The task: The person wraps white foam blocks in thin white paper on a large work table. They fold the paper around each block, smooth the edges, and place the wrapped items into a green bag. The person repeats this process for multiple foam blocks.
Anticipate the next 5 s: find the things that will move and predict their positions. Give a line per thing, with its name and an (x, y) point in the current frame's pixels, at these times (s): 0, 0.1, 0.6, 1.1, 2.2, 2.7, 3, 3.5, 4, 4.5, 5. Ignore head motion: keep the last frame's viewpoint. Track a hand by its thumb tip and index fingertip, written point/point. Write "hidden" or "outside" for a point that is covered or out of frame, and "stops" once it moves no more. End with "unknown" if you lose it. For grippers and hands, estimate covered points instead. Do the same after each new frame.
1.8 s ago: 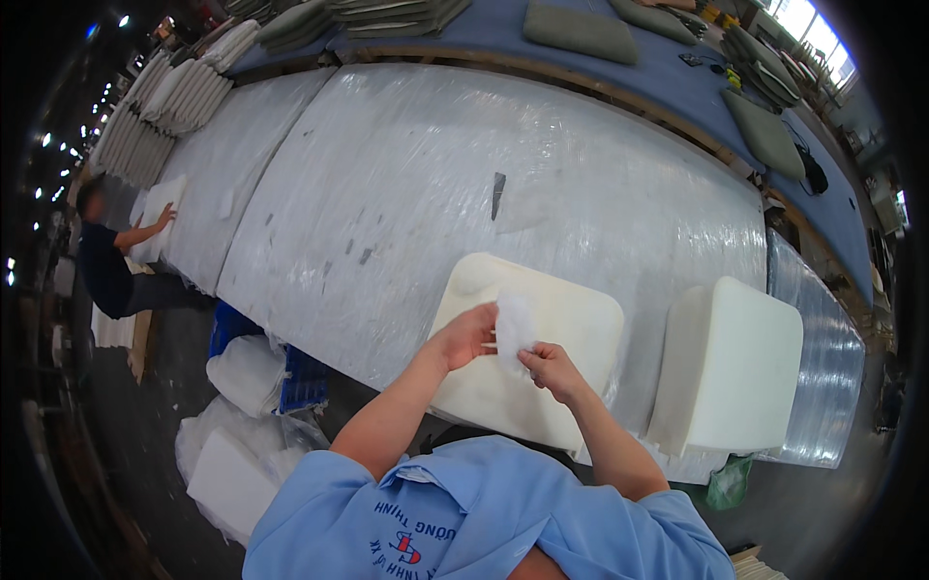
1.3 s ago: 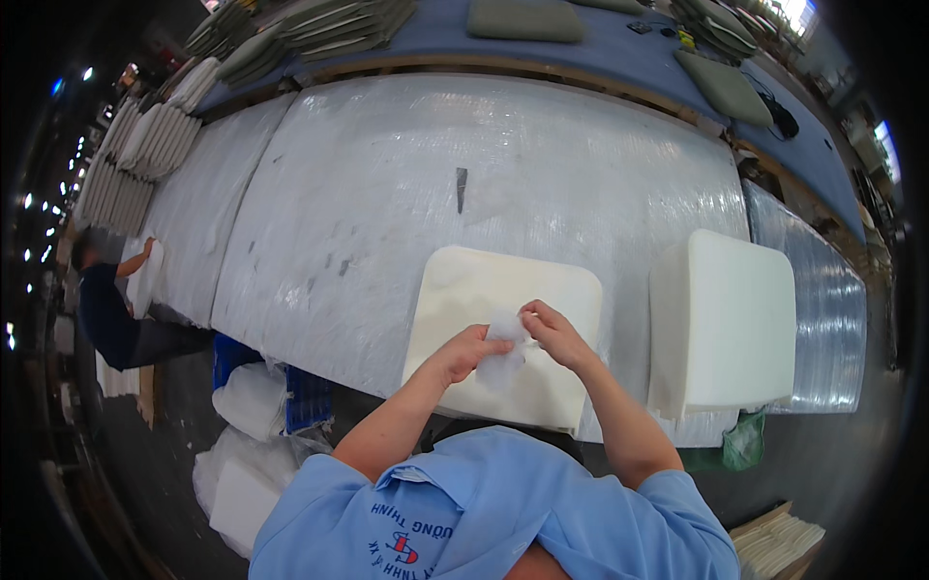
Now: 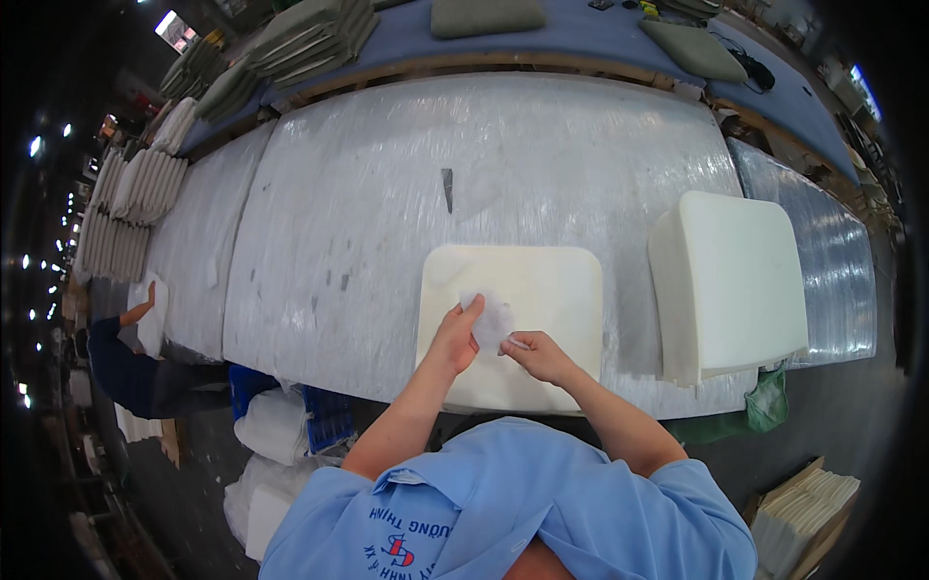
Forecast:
small white batting patch: (489, 319) (488, 316) (477, 316) (467, 314) (589, 364) (599, 353) (597, 338) (571, 343) (572, 312) (580, 270) (583, 269)
left hand: (480, 296)/(492, 295) (486, 309)/(503, 304) (486, 316)/(494, 310) (486, 319)/(489, 315) (605, 375)/(587, 376) (614, 360)/(608, 360) (580, 351)/(593, 313) (536, 343)/(537, 323) (567, 299)/(566, 302) (577, 281)/(577, 260) (584, 295)/(590, 269)
right hand: (500, 346)/(498, 346) (501, 343)/(499, 347) (494, 357)/(497, 365) (637, 408)/(632, 401) (744, 371)/(740, 376) (781, 383)/(781, 378) (760, 384)/(745, 377) (593, 345)/(585, 349) (583, 320)/(585, 327) (584, 279)/(588, 286) (589, 283)/(591, 273)

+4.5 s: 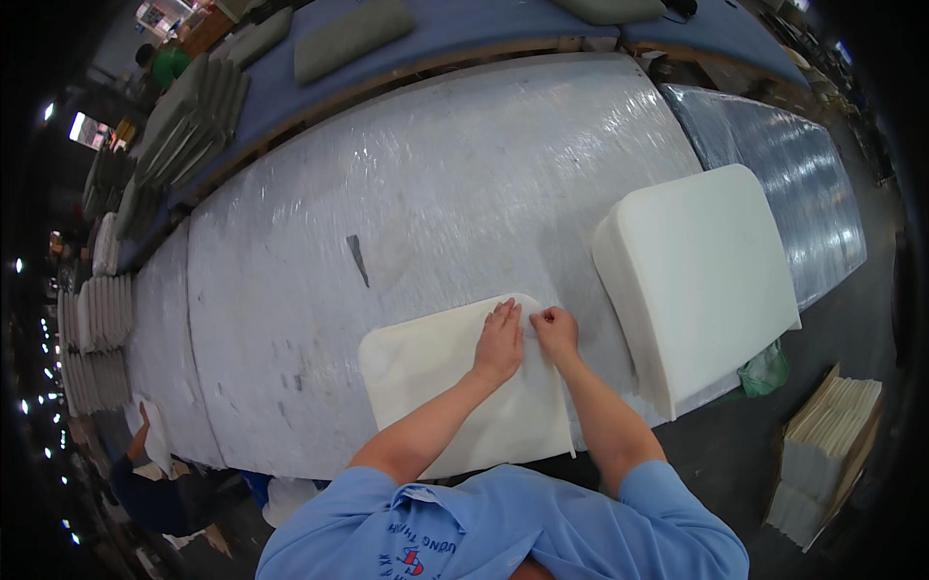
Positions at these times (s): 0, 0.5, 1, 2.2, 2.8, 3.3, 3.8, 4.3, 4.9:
left hand: (521, 329)/(517, 302) (535, 336)/(535, 304) (532, 337)/(543, 311) (524, 318)/(520, 287) (521, 330)/(511, 296) (507, 398)/(498, 366) (518, 393)/(509, 361) (490, 535)/(482, 526) outside
right hand: (531, 316)/(539, 320) (535, 325)/(536, 310) (527, 278)/(528, 286) (538, 305)/(529, 316) (520, 338)/(526, 303) (499, 331)/(499, 296) (505, 316)/(505, 282) (485, 350)/(476, 324) (395, 550)/(393, 548)

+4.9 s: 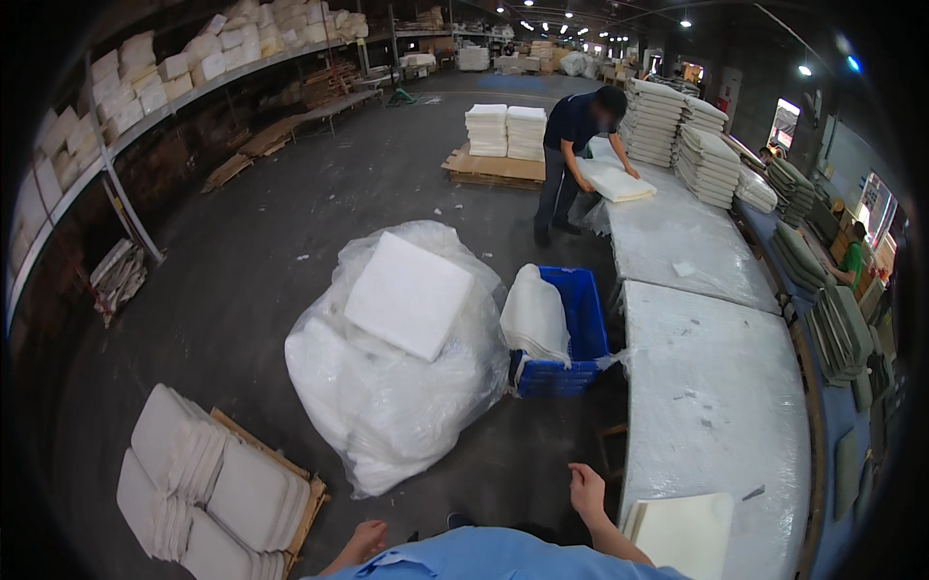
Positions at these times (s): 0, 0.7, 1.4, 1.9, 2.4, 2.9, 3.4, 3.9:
large thin white batting sheet: (409, 293) (409, 293) (408, 297) (403, 285) (409, 278) (400, 250) (421, 335) (406, 425)
left hand: (387, 521)/(391, 523) (366, 420)/(365, 428) (358, 486)/(358, 507) (368, 467)/(370, 484) (358, 437)/(360, 450) (331, 443)/(336, 448) (331, 380)/(335, 375) (402, 455)/(421, 468)
right hand: (575, 469)/(572, 465) (448, 369)/(452, 373) (431, 372)/(437, 378) (405, 346)/(409, 348) (408, 308)/(409, 311) (425, 288)/(423, 287) (486, 376)/(482, 366) (401, 505)/(411, 500)

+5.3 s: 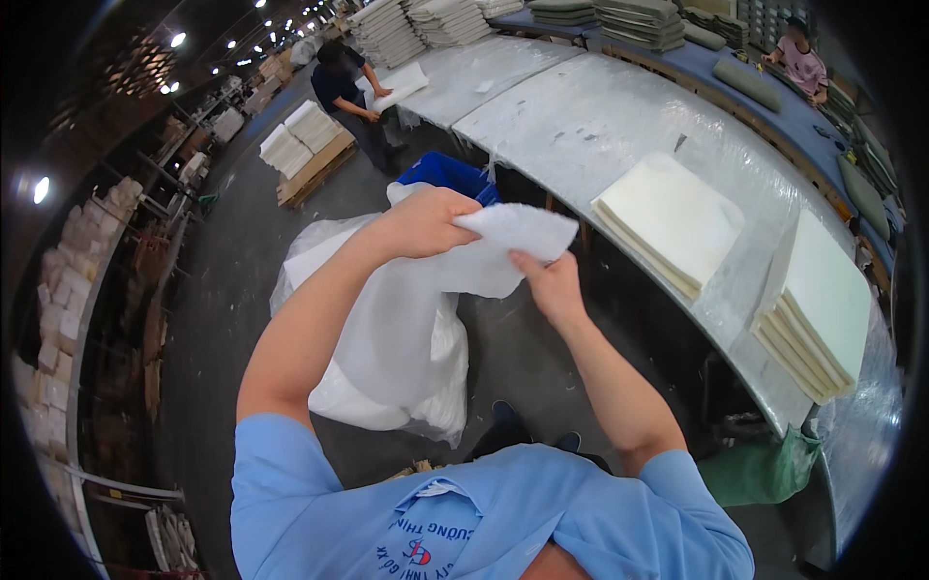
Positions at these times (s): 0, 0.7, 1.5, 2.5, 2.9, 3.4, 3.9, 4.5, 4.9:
large thin white batting sheet: (421, 297) (574, 281) (640, 157) (678, 165) (682, 198) (673, 195) (680, 198) (690, 178) (701, 151)
left hand: (475, 237)/(476, 224) (499, 278)/(500, 272) (568, 90)/(570, 90) (654, 109)/(649, 111) (628, 161)/(618, 175) (619, 179)/(612, 186) (616, 185)/(614, 194) (641, 138)/(638, 144) (651, 107)/(654, 114)
right hand: (511, 256)/(518, 231) (641, 270)/(639, 263) (746, 198)/(747, 198) (753, 175)/(754, 178) (739, 237)/(750, 255) (717, 258)/(719, 278) (714, 275)/(711, 286) (744, 219)/(740, 225) (778, 207)/(773, 208)

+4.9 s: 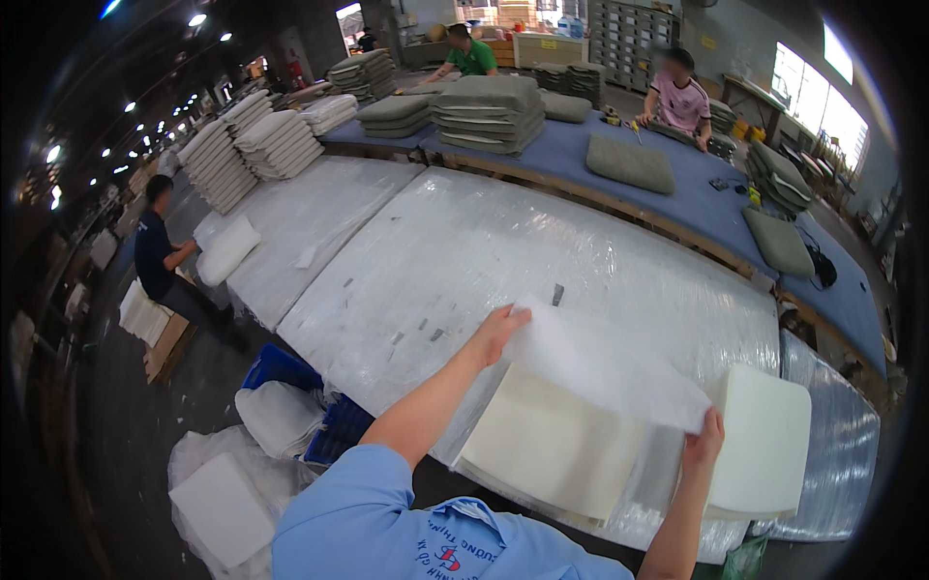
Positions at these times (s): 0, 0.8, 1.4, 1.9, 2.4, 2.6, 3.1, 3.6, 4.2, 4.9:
large thin white batting sheet: (607, 365) (573, 415) (570, 422) stops
left hand: (531, 314)/(534, 312) (482, 414)/(484, 417) (475, 427)/(476, 429) (468, 432)/(466, 432) (464, 436)/(462, 433) (461, 437)/(461, 436) (512, 359)/(494, 366) (501, 358)/(498, 372) (498, 347)/(498, 367) (513, 347)/(510, 358)
right hand: (713, 406)/(705, 405) (622, 494)/(617, 501) (621, 500)/(618, 507) (616, 506)/(616, 516) (614, 509)/(613, 517) (622, 498)/(622, 501) (659, 411)/(656, 426) (656, 424)/(646, 432) (661, 418)/(650, 428) (654, 411)/(646, 422)

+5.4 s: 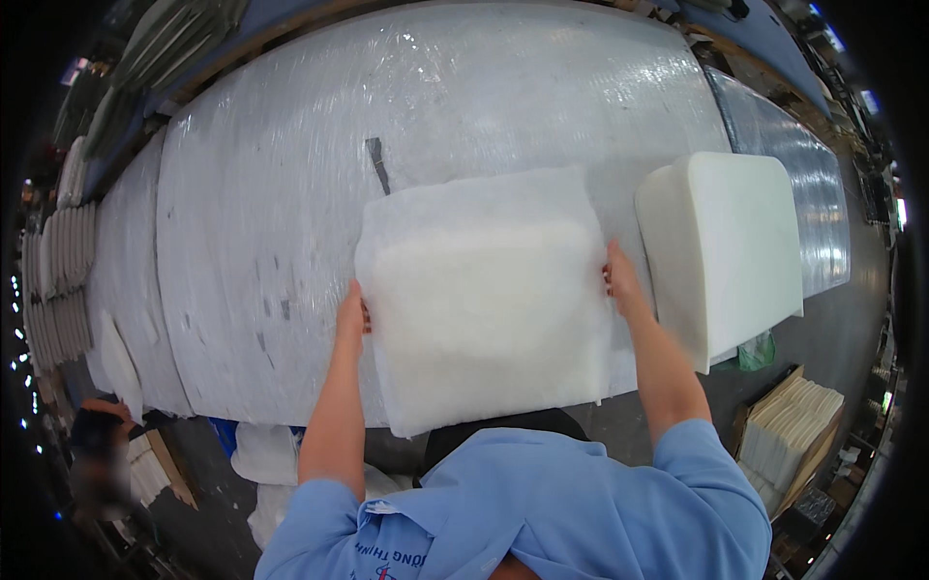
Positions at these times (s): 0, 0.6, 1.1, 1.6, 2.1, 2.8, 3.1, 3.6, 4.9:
left hand: (360, 277)/(375, 292) (361, 294)/(374, 298) (378, 369)/(386, 376) (376, 375)/(389, 386) (376, 374)/(384, 381) (374, 324)/(382, 333) (362, 328)/(373, 338) (357, 317)/(373, 324) (360, 242)/(368, 253)
right hand: (605, 241)/(596, 260) (598, 268)/(594, 282) (603, 330)/(603, 345) (605, 344)/(603, 350) (602, 347)/(604, 357) (603, 294)/(599, 304) (609, 293)/(599, 303) (620, 282)/(606, 285) (589, 217)/(583, 230)

